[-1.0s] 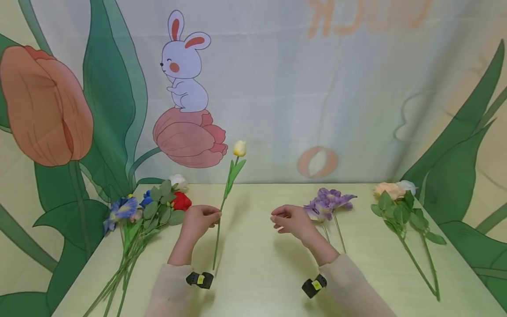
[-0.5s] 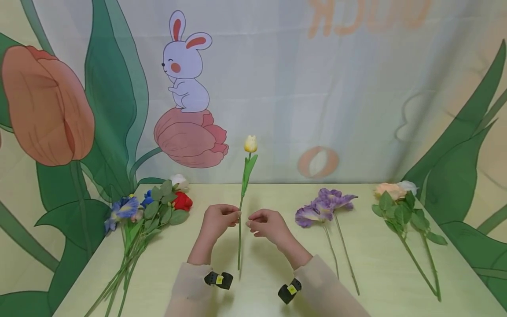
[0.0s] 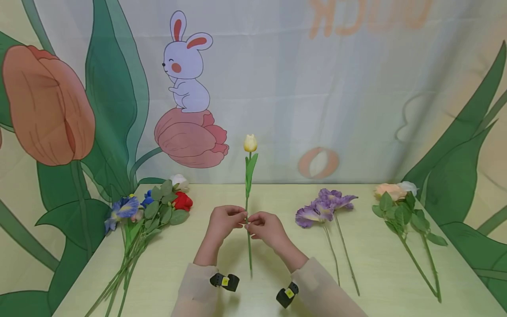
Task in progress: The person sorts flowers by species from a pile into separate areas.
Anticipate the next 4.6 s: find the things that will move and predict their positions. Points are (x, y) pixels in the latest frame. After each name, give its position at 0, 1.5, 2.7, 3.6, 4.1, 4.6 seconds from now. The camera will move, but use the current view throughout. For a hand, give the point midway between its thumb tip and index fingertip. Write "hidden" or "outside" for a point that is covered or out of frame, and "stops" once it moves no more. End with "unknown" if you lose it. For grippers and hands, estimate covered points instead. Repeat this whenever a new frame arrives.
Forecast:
yellow-and-white tulip: (250, 143) (242, 176) (249, 196) stops
red rose: (183, 202) (183, 202) (183, 202) (184, 200) (186, 185) (195, 159)
left hand: (247, 208) (177, 228) (147, 243) (145, 245) (153, 236) (184, 222)
right hand: (247, 219) (243, 241) (246, 248) (245, 251) (251, 245) (260, 237)

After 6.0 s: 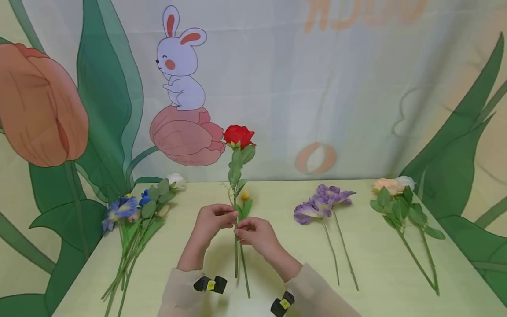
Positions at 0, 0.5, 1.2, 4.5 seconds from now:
red rose: (238, 136) (246, 137) (320, 138) (386, 178)
white rose: (176, 181) (176, 181) (176, 181) (173, 144)
left hand: (238, 208) (228, 214) (169, 226) (152, 221)
right hand: (237, 223) (264, 222) (339, 220) (410, 235)

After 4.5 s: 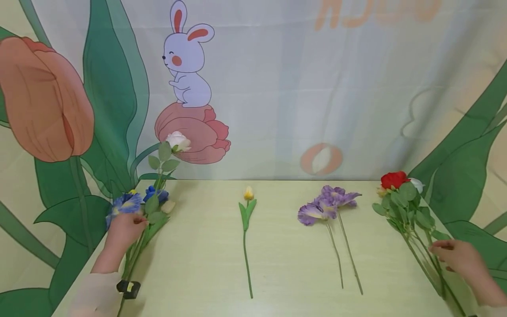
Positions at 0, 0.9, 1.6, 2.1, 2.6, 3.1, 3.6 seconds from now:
red rose: (394, 180) (364, 192) stops
white rose: (178, 142) (206, 121) (227, 113) (261, 117) (270, 118) (304, 107) (364, 126)
left hand: (156, 218) (186, 208) (226, 209) (255, 215) (264, 215) (234, 216) (156, 224)
right hand: (416, 239) (365, 206) (303, 207) (263, 209) (263, 209) (299, 198) (361, 210)

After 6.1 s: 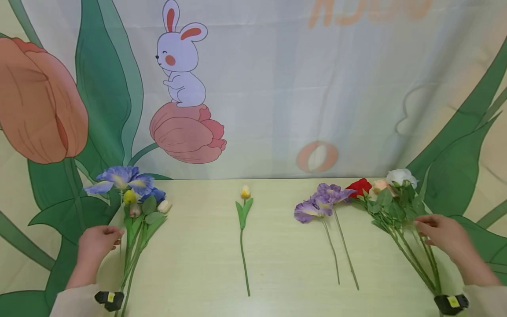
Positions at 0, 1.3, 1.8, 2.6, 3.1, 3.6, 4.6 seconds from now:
blue iris: hidden (242, 154) (260, 160) (326, 181) (333, 190) (328, 196) (326, 197)
blue rose: (155, 195) (155, 195) (155, 195) (155, 195) (155, 195) (153, 194) (160, 160)
right hand: (401, 215) (256, 202) (259, 201) (323, 215) (331, 224) (325, 229) (323, 213)

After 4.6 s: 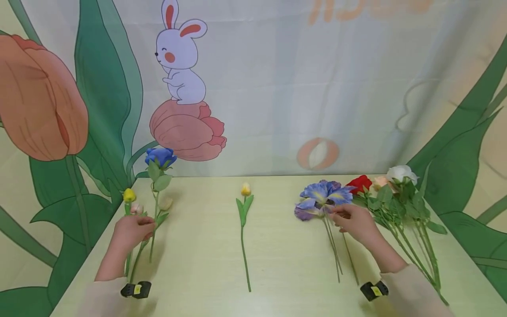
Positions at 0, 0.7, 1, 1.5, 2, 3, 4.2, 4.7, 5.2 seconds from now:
blue rose: (161, 158) (207, 137) (233, 132) (253, 131) (266, 121) (375, 166) (380, 184) stops
cream tulip: (166, 204) (166, 204) (166, 204) (166, 204) (166, 204) (166, 204) (166, 205) (167, 177) (194, 149)
left hand: (163, 219) (213, 207) (235, 205) (254, 205) (243, 199) (150, 244) (147, 248) (159, 231) (193, 211)
right hand: (323, 210) (282, 205) (263, 210) (252, 213) (277, 202) (387, 233) (390, 243) (388, 213) (324, 198)

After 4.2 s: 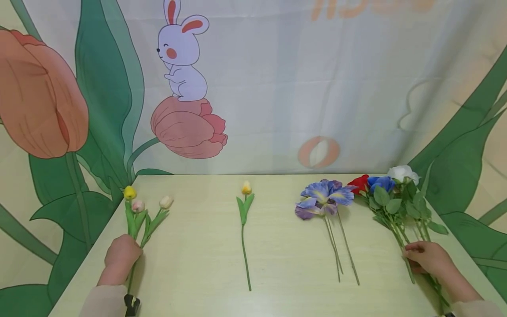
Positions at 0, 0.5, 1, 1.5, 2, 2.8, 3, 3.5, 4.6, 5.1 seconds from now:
cream tulip: (166, 202) (167, 174) (194, 146) (227, 137) (251, 137) (243, 145) (243, 154) (244, 173) (257, 186) (256, 186)
pink tulip: (138, 205) (138, 205) (138, 205) (138, 205) (138, 205) (138, 205) (138, 205) (138, 205) (138, 205) (138, 191)
left hand: (147, 246) (159, 229) (193, 209) (228, 203) (248, 204) (246, 208) (228, 213) (161, 227) (138, 243) (142, 233)
right hand: (391, 243) (390, 213) (325, 197) (280, 203) (253, 214) (252, 221) (257, 226) (264, 236) (267, 235) (267, 234)

